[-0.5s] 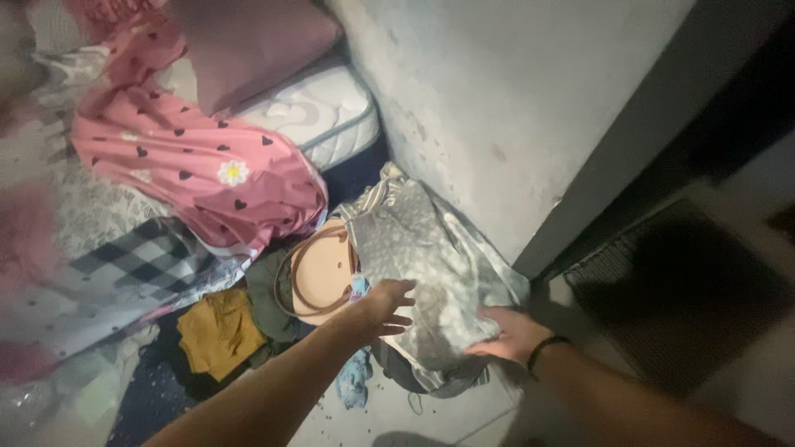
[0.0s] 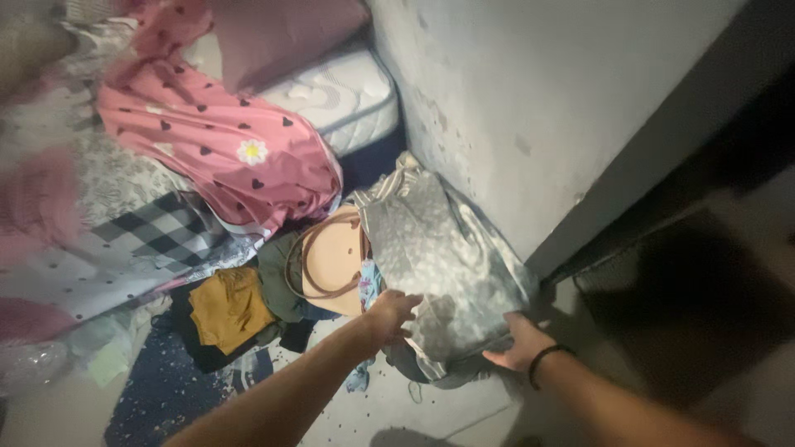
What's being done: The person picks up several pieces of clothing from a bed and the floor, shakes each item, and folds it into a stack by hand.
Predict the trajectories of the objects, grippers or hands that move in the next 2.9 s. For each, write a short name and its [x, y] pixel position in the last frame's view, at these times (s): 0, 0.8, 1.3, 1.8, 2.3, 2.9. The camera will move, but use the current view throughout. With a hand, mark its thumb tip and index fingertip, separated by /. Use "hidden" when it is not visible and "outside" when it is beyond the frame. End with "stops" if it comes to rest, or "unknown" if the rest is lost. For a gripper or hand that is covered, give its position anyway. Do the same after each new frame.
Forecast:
grey patterned garment: [441, 267] [478, 223] stops
left hand: [420, 296]/[410, 300] [176, 316]/[209, 295] outside outside outside outside
right hand: [485, 334]/[511, 323] [346, 257]/[330, 279] outside/[5, 250] outside outside/[24, 34] outside/[12, 76]

